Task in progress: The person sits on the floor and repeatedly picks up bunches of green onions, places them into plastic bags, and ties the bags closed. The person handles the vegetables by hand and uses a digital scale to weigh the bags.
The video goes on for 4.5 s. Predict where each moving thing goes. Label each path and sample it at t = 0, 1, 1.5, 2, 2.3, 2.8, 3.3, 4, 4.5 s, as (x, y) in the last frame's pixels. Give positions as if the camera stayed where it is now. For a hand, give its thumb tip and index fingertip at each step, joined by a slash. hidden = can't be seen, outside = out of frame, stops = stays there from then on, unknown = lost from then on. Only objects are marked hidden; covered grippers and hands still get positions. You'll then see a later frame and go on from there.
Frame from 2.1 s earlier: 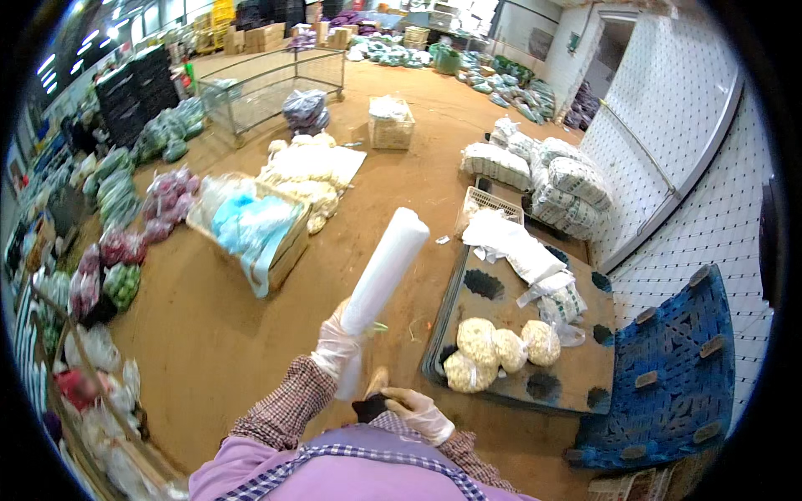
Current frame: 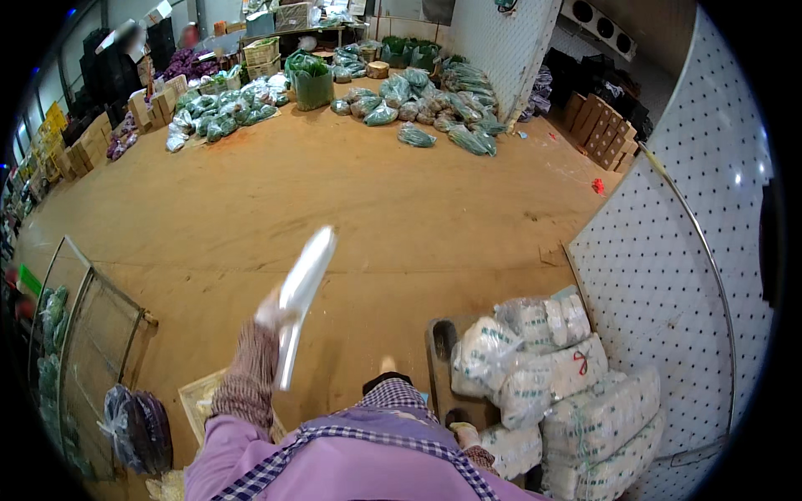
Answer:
folded bundle of white plastic bags: (301, 294) (291, 162) (298, 105) (305, 71) (338, 43) (337, 45) (280, 59) (200, 86) (160, 102)
left hand: (299, 315)/(295, 283) (289, 170)/(285, 170) (290, 158)/(285, 162) (304, 73)/(302, 74) (335, 44)/(333, 46) (335, 49)/(329, 50) (281, 61)/(277, 65) (208, 84)/(205, 88) (164, 103)/(163, 106)
right hand: (451, 428)/(448, 429) (406, 215)/(411, 220) (372, 115)/(373, 119) (379, 130)/(378, 130) (363, 73)/(362, 75) (334, 50)/(332, 52) (283, 60)/(282, 64) (209, 81)/(207, 82) (167, 101)/(167, 100)

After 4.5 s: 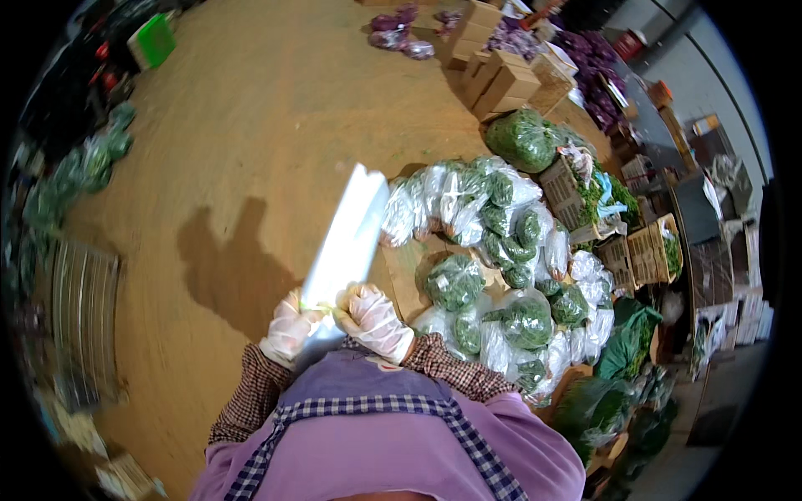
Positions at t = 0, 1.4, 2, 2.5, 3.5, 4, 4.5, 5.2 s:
folded bundle of white plastic bags: (341, 257) (468, 38) (503, 24) (520, 14) (560, 45) (596, 74) (633, 107) (666, 175)
left hand: (326, 309)/(323, 294) (446, 35)/(457, 34) (481, 23)/(489, 20) (500, 14)/(507, 13) (552, 35)/(552, 38) (587, 62)/(595, 71) (624, 95)/(629, 101) (665, 170)/(669, 176)
right hand: (344, 313)/(347, 310) (459, 35)/(461, 39) (506, 19)/(504, 24) (523, 9)/(531, 17) (564, 54)/(578, 62) (606, 84)/(606, 89) (603, 125)/(603, 130) (628, 168)/(627, 171)

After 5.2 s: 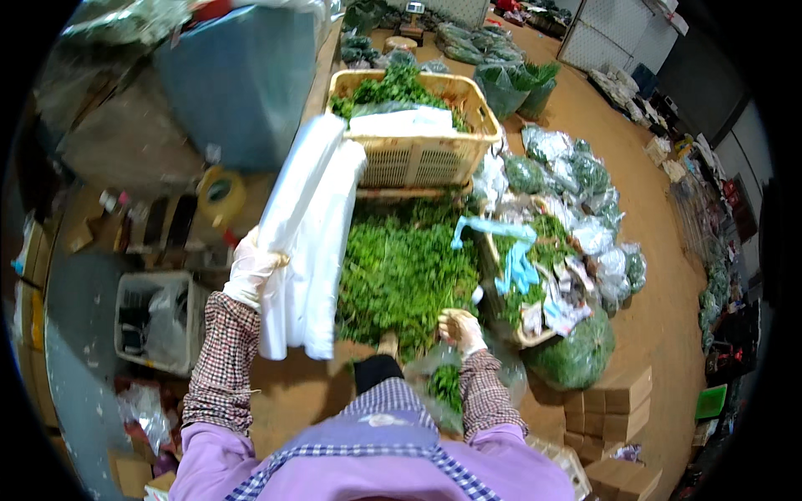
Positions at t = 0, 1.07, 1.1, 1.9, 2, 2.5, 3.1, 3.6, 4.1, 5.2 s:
folded bundle of white plastic bags: (305, 238) (301, 195) (302, 196) (304, 210) (308, 208) (322, 199) (398, 357) outside outside (674, 481)
stack of white plastic bags with handles: (401, 121) (402, 135) (402, 134) (394, 125) (394, 118) (509, 285) outside outside hidden hidden
left hand: (286, 258)/(282, 229) (306, 210)/(292, 198) (306, 211)/(292, 200) (301, 228)/(292, 216) (302, 224)/(293, 212) (317, 197)/(307, 193) (393, 356)/(405, 335) outside outside (683, 470)/(683, 468)
right hand: (454, 312)/(447, 310) (442, 130)/(454, 141) (442, 129)/(453, 141) (429, 121)/(430, 125) (428, 113)/(427, 114) (514, 368)/(517, 361) outside outside unknown

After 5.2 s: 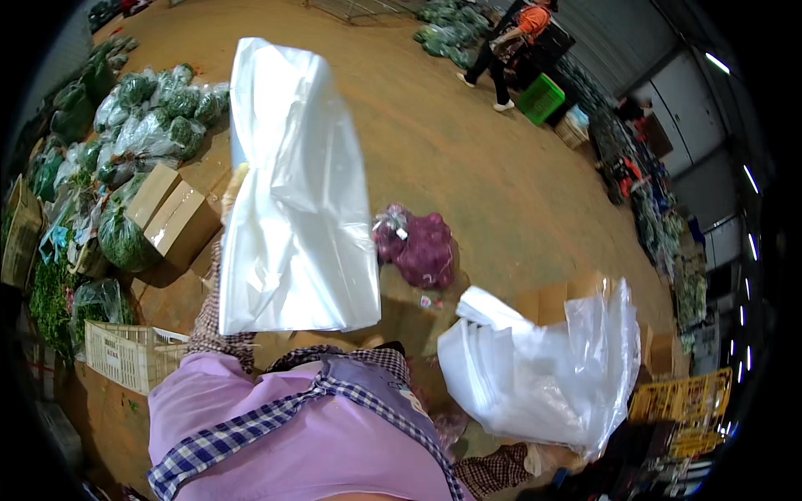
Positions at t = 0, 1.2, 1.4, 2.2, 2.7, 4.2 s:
folded bundle of white plastic bags: (296, 200) (277, 66) (257, 58) (205, 80) (173, 52) (122, 21)
stack of white plastic bags with handles: (545, 369) (416, 57) (387, 41) outside outside outside
left hand: (237, 172)/(257, 167) (248, 61)/(256, 62) (241, 49)/(242, 51) (203, 78)/(198, 81) (178, 50)/(174, 54) (122, 20)/(121, 21)
right hand: (578, 412)/(602, 411) (449, 46)/(453, 48) (414, 28)/(417, 29) outside outside outside

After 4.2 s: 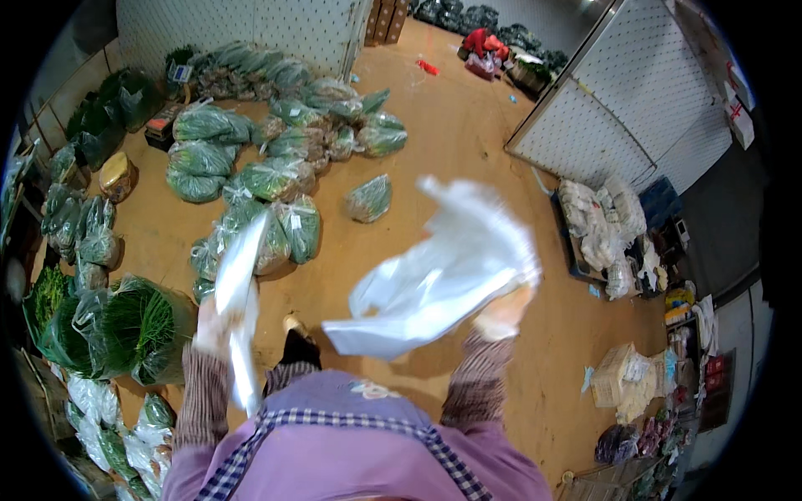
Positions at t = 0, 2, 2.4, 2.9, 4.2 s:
folded bundle of white plastic bags: (241, 307) (118, 273) (117, 235) (110, 148) (99, 155)
stack of white plastic bags with handles: (445, 276) (172, 149) (176, 75) (183, 59) (97, 74)
left hand: (237, 315)/(242, 296) (109, 261)/(101, 268) (105, 227)/(102, 232) (104, 139)/(101, 142) (104, 151)/(103, 155)
right hand: (526, 256)/(517, 238) (177, 124)/(174, 127) (193, 63)/(194, 65) (202, 49)/(202, 53) (118, 56)/(119, 52)

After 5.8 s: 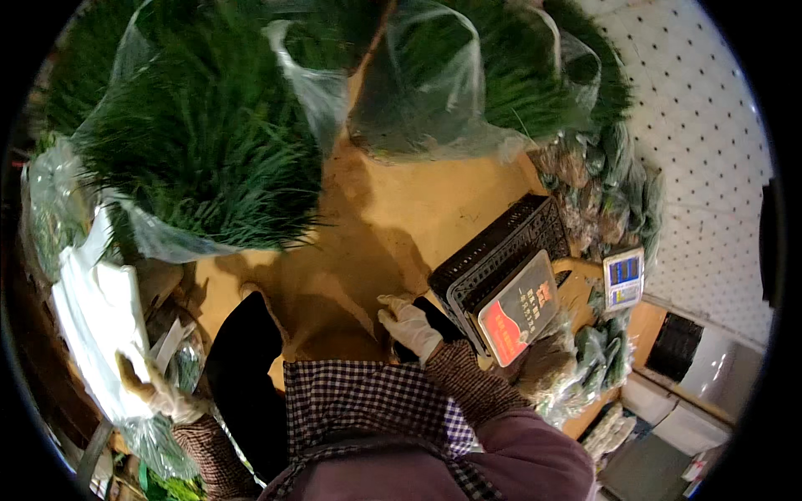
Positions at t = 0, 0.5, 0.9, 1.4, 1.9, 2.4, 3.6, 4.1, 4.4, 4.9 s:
large clear bag of green onions: (457, 81) (457, 81) (457, 81) (467, 73) (451, 65) (447, 181) (418, 120) (415, 126) (410, 126) (397, 146)
left hand: (153, 326)/(124, 320) (284, 344)/(280, 335) (357, 392)/(352, 371) (453, 52)/(413, 37) (448, 142)/(446, 155) (351, 248)/(357, 270) (362, 180)/(358, 146) (339, 115)/(319, 113) (331, 111)/(313, 118) (327, 186)/(297, 182)
right hand: (385, 312)/(385, 295) (415, 306)/(424, 288) (420, 373)/(425, 350) (571, 136)/(566, 128) (528, 48)/(531, 43) (561, 232)/(551, 235) (459, 164)/(481, 136) (495, 188)/(476, 195) (473, 215)/(467, 216) (484, 213)/(479, 224)

